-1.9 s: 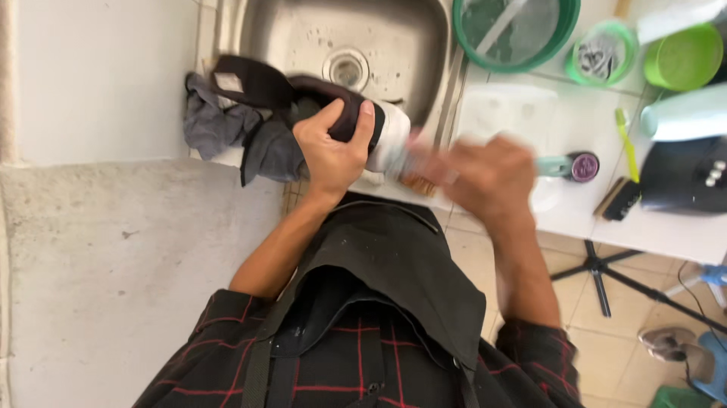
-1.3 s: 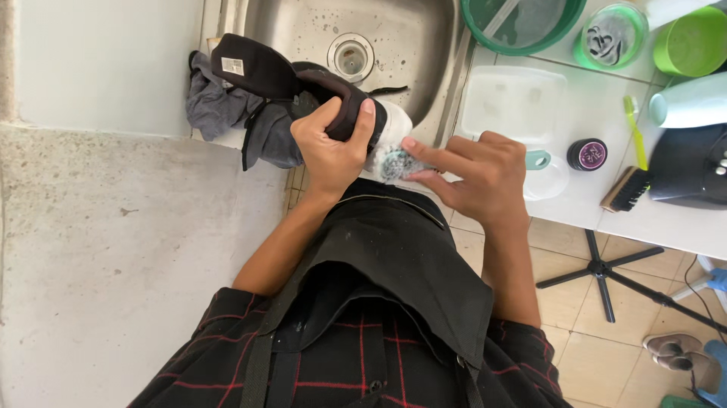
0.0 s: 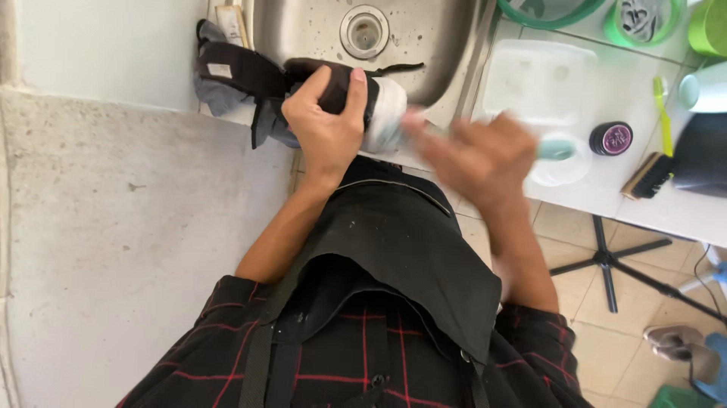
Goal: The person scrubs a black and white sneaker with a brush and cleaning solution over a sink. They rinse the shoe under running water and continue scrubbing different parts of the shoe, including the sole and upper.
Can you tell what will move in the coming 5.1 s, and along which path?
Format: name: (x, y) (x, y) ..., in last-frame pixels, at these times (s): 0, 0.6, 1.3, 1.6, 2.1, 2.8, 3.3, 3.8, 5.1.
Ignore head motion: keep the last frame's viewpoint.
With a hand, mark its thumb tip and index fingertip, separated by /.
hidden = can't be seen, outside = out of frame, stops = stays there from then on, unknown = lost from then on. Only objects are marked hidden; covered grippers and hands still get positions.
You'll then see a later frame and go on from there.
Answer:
black sneaker with white sole and red stripes: (332, 91) (308, 88) (301, 136) (278, 147) (272, 171) (272, 165) (289, 154) (274, 160) (290, 81)
teal-handled scrub brush: (471, 143) (447, 155) (402, 149) (365, 156) (345, 149) (371, 140) (365, 189) (368, 129) (427, 88)
small black-handled brush: (394, 69) (394, 69) (394, 69) (394, 69) (394, 69) (394, 69) (394, 69) (394, 69) (388, 86)
left hand: (357, 74)/(332, 120) (345, 90)/(313, 136) (295, 154)/(281, 180) (259, 176)/(251, 200) (238, 206)/(227, 227) (247, 192)/(253, 201) (282, 175)/(287, 192) (241, 186)/(225, 211) (320, 139)/(301, 113)
right hand: (411, 126)/(411, 135) (380, 160)/(391, 140) (347, 177)/(349, 159) (311, 172)/(319, 149) (302, 158)/(308, 161) (319, 152)/(332, 130) (305, 219)/(291, 188) (325, 138)/(336, 122) (386, 95)/(375, 66)

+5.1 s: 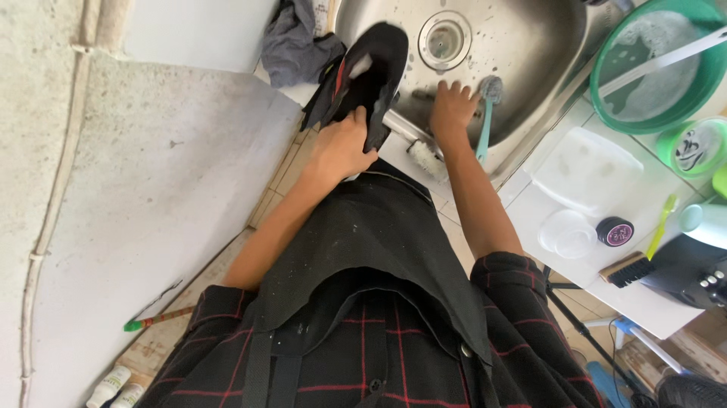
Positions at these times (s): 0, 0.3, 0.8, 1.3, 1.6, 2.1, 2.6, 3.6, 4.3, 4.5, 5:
black sneaker with white sole and red stripes: (366, 85) (384, 89) (505, 110) (507, 122) (461, 109) (355, 79) (349, 85) (322, 103) (337, 96) stops
small black-handled brush: (441, 97) (464, 79) (631, 127) (625, 129) (641, 115) (432, 112) (407, 123) (386, 115) (397, 97) (382, 123) (397, 98)
left hand: (376, 155)/(363, 117) (383, 136)/(383, 83) (466, 155)/(503, 103) (476, 155)/(521, 110) (432, 137)/(464, 90) (355, 120)/(354, 88) (343, 119)/(327, 122) (313, 124)/(305, 134) (330, 129)/(330, 94) (327, 132)/(315, 120) (334, 117)/(338, 76)
right hand: (443, 118)/(443, 84) (455, 78)/(474, 58) (610, 141)/(631, 123) (608, 123)/(603, 124) (626, 121)/(638, 116) (402, 107)/(404, 125) (393, 108)/(386, 128) (377, 100)/(369, 124) (394, 84)/(383, 104) (376, 111)/(370, 125) (384, 85)/(381, 105)

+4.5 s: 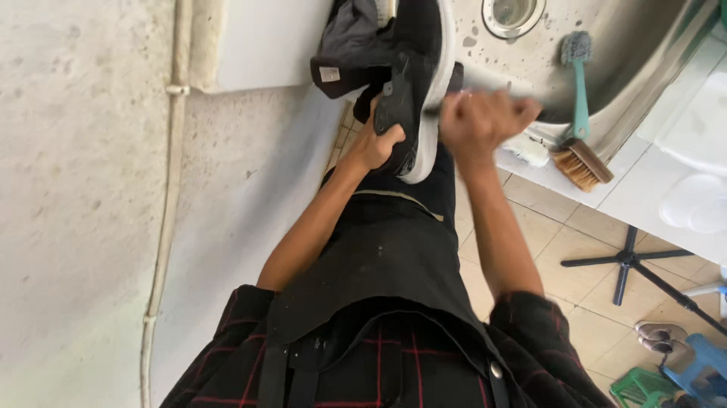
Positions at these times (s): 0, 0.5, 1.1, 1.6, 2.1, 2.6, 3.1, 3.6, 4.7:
black sneaker with white sole and red stripes: (415, 88) (414, 87) (414, 84) (417, 77) (419, 75) (411, 82) (432, 123) (490, 111) (478, 161)
small black-handled brush: (482, 111) (501, 78) (496, 75) (513, 70) (514, 74) (523, 75) (608, 89) (669, 100) (566, 196)
left hand: (408, 133)/(392, 122) (417, 115)/(413, 67) (412, 119)/(412, 89) (416, 121)/(419, 77) (420, 117)/(399, 69) (390, 137)/(369, 127) (393, 187)/(406, 167) (419, 180)/(437, 143) (482, 147)/(445, 106)
right hand: (472, 99)/(464, 116) (481, 66)/(476, 90) (464, 61)/(476, 80) (498, 58)/(485, 83) (497, 55)/(499, 82) (515, 55)/(494, 84) (583, 60)/(556, 96) outside/(623, 129) (479, 229)/(572, 135)

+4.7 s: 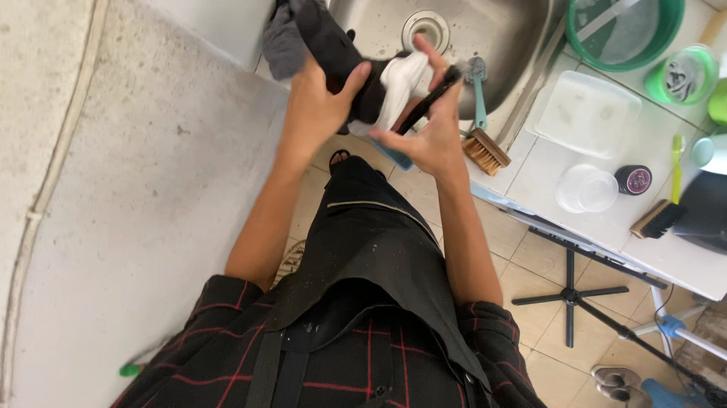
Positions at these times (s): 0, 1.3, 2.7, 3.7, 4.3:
black sneaker with white sole and red stripes: (366, 82) (390, 134) (322, 150) (296, 142) (298, 143)
small black-handled brush: (429, 100) (491, 191) (403, 155) (366, 109) (385, 109)
left hand: (367, 70)/(344, 49) (416, 168)/(435, 149) (317, 204)/(309, 184) (279, 194)/(267, 178) (274, 191)/(268, 180)
right hand: (368, 137)/(425, 47) (451, 169)/(458, 192) (382, 149)/(383, 172) (341, 112)/(362, 122) (363, 104)/(365, 115)

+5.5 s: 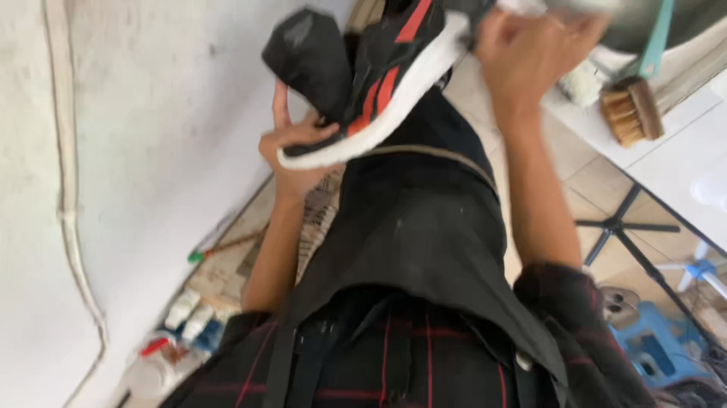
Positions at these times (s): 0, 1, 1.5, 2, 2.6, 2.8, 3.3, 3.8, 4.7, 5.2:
black sneaker with white sole and red stripes: (381, 82) (387, 95) (363, 78) (525, 32) (468, 107) (468, 101) (455, 120) (465, 148) (451, 139) (454, 94)
small black-handled brush: (528, 28) (497, 75) outside (685, 6) (608, 166) (633, 168) (635, 147) (618, 159) (586, 157) (630, 156)
left hand: (338, 152)/(334, 137) (357, 170)/(346, 153) (341, 166)/(309, 163) (332, 142)/(326, 94) (509, 99)/(482, 75) (514, 93)/(483, 54) (519, 105)/(499, 63) (516, 111)/(494, 85) (487, 75)/(463, 90) (506, 119)/(497, 78)
right hand: (505, 12)/(500, 58) (482, 53)/(472, 88) outside/(540, 37) (523, 86)/outside (590, 144)/(626, 90) (594, 131)/(614, 98) (591, 103)/(619, 63) (576, 124)/(564, 91) (553, 118)/(527, 122) (560, 119)/(559, 122)

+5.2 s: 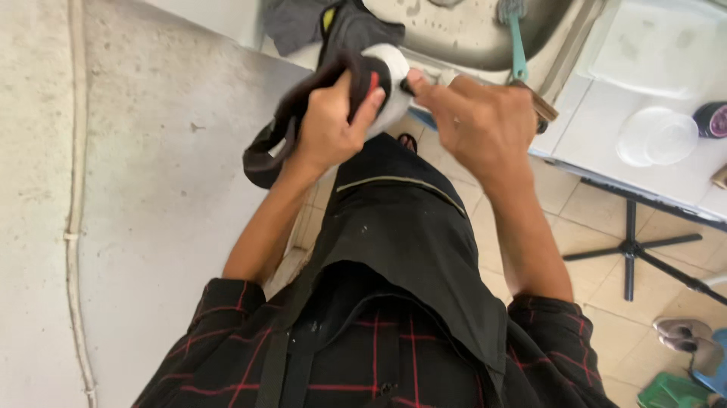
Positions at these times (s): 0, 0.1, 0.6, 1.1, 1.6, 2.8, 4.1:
black sneaker with white sole and red stripes: (346, 100) (347, 109) (367, 105) (396, 112) (382, 120) (372, 131) (366, 112)
small black-handled brush: (474, 105) (476, 121) (513, 111) (558, 137) (531, 146) (517, 134) (469, 156)
left hand: (383, 105)/(374, 87) (385, 111)/(376, 101) (365, 87)/(346, 127) (406, 96)/(371, 144) (390, 109)/(352, 160) (375, 128)/(338, 162) (360, 105)/(326, 147)
right hand: (417, 94)/(419, 98) (422, 101)/(417, 105) (519, 112)/(491, 133) (530, 125)/(511, 151) (504, 117)/(488, 151) (486, 119)/(481, 163) (438, 154)/(417, 131)

